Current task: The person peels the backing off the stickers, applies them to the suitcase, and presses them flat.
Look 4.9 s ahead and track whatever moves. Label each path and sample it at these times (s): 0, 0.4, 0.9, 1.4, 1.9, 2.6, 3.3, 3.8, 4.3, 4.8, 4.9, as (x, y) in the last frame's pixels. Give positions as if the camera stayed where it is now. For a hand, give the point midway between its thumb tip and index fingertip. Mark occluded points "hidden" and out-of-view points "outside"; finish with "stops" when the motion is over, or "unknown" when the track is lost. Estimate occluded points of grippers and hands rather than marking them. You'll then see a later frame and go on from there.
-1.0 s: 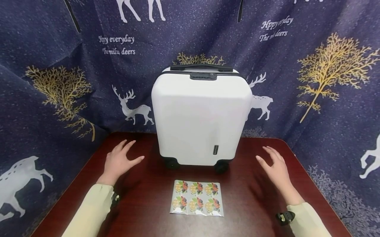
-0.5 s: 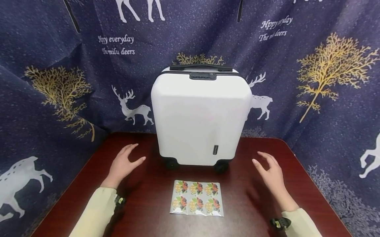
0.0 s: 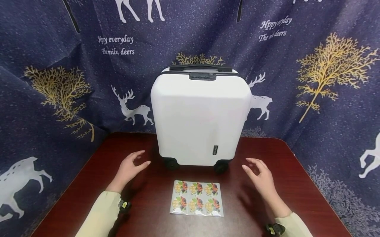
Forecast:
left hand: (144, 157) (151, 164) (159, 171) (166, 175) (169, 178) (172, 180) (176, 183) (177, 182) stops
right hand: (245, 163) (235, 169) (222, 174) (209, 178) (199, 181) (190, 183) (184, 184) (184, 184) (182, 182) stops

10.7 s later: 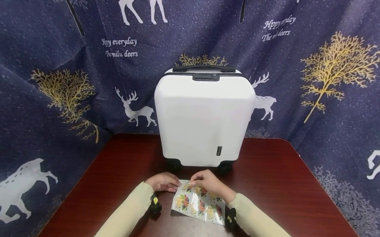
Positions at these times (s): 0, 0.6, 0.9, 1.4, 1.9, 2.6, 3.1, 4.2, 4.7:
floral sticker: (189, 187) (191, 188) (191, 187) (189, 178) (188, 172) (186, 155) (183, 146) (181, 129) (180, 122)
right hand: (190, 185) (193, 185) (193, 183) (192, 177) (192, 170) (190, 153) (188, 144) (187, 127) (186, 119)

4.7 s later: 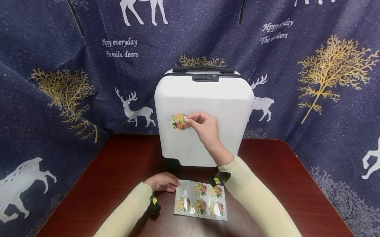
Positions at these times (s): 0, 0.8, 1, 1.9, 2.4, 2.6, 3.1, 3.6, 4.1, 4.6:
floral sticker: (179, 122) (178, 116) (177, 115) stops
right hand: (185, 119) (183, 113) (183, 112) (182, 110) (182, 111) (182, 111) (182, 111) (183, 110) (185, 112) (185, 113)

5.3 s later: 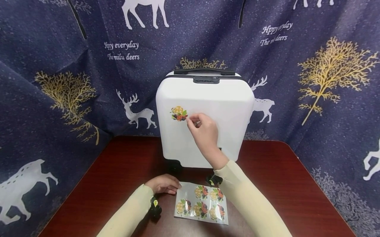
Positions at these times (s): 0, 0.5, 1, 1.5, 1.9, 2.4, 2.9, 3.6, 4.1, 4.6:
left hand: (180, 189) (181, 188) (180, 188) (180, 188) (180, 188) (180, 188) (180, 188) (180, 188) (180, 188) (185, 182)
right hand: (188, 119) (187, 131) (188, 144) (195, 159) (198, 171) (202, 182) (202, 189) stops

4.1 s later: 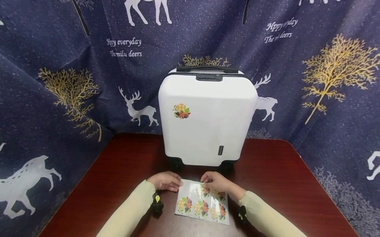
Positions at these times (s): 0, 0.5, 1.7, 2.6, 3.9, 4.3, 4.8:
left hand: (182, 185) (187, 180) (196, 185) stops

